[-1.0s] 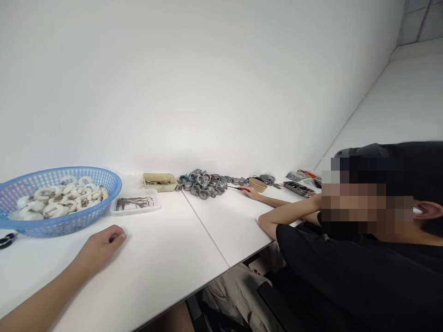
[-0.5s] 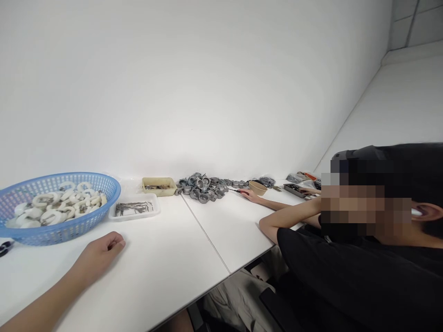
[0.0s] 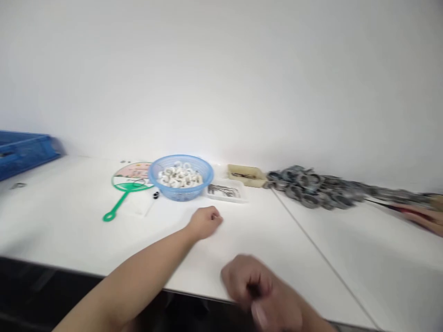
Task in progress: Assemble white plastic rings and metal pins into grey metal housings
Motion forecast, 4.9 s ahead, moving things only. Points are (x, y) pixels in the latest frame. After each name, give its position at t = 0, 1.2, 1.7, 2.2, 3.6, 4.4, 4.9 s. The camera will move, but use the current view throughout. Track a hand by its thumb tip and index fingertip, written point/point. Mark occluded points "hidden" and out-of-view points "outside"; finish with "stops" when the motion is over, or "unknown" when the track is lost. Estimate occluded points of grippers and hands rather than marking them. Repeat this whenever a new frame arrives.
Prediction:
grey metal housing: hidden (83, 167) (92, 167) (102, 177) (223, 207) (212, 218) (212, 217)
left hand: (219, 217)/(219, 219) (192, 201)/(190, 197) (105, 172)/(86, 162) (108, 185)/(95, 168) (219, 220)/(210, 194) (207, 219)/(207, 203) (193, 211)/(194, 202)
right hand: (236, 307)/(241, 316) (210, 208)/(217, 215) unknown

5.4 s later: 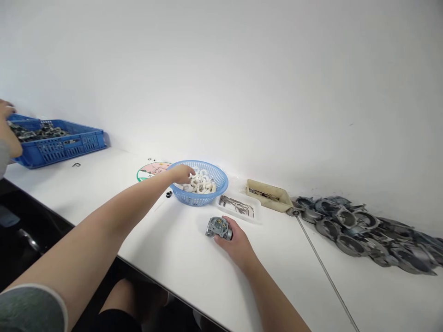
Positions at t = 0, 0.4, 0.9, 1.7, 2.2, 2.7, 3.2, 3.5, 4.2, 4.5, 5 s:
white plastic ring: hidden hidden (206, 212) (211, 229) (212, 224) (207, 223) (210, 229) (211, 229) (214, 231) stops
left hand: (189, 184)/(196, 176) (189, 190)/(193, 187) (209, 214)/(208, 211) (214, 237)/(212, 230) (211, 223)/(210, 221) (208, 211)/(211, 217) (209, 215)/(212, 217) (212, 232)/(211, 212) (211, 237)/(217, 220) (212, 236)/(217, 216) (215, 236)/(217, 215)
right hand: (216, 234)/(221, 218) (216, 235)/(221, 218) (211, 247)/(215, 222) (210, 243)/(214, 220) (210, 242)/(214, 220) (210, 246)/(211, 227) (210, 243)/(211, 226) (210, 242)/(211, 225) (210, 250)/(221, 215) (212, 246)/(224, 214) (214, 245)/(226, 214)

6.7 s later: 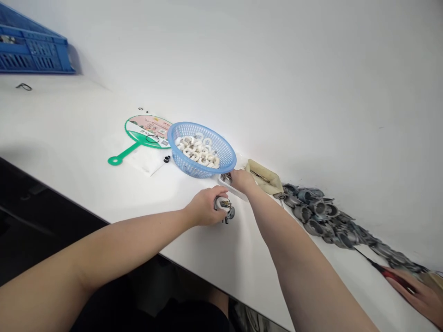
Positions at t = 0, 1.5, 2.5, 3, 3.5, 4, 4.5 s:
right hand: (230, 183)/(231, 174) (242, 172)/(237, 170) (234, 215)/(236, 217) stops

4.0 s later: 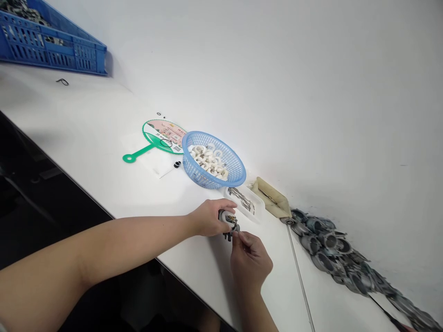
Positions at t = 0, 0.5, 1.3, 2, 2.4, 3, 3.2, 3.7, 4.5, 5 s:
right hand: (236, 232)/(236, 235) (236, 232)/(236, 235) (235, 231)/(233, 237) (232, 232)/(231, 231) (238, 242)/(235, 239) (240, 239)/(242, 237) (239, 239)/(240, 241) (240, 241)/(240, 241) (241, 243)/(239, 245) (239, 239)/(233, 235)

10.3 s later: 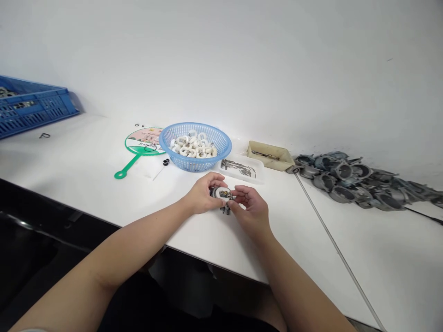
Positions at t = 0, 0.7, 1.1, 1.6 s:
right hand: (229, 200)/(235, 187) (229, 200)/(236, 184) (229, 201)/(237, 181) (219, 210)/(227, 181)

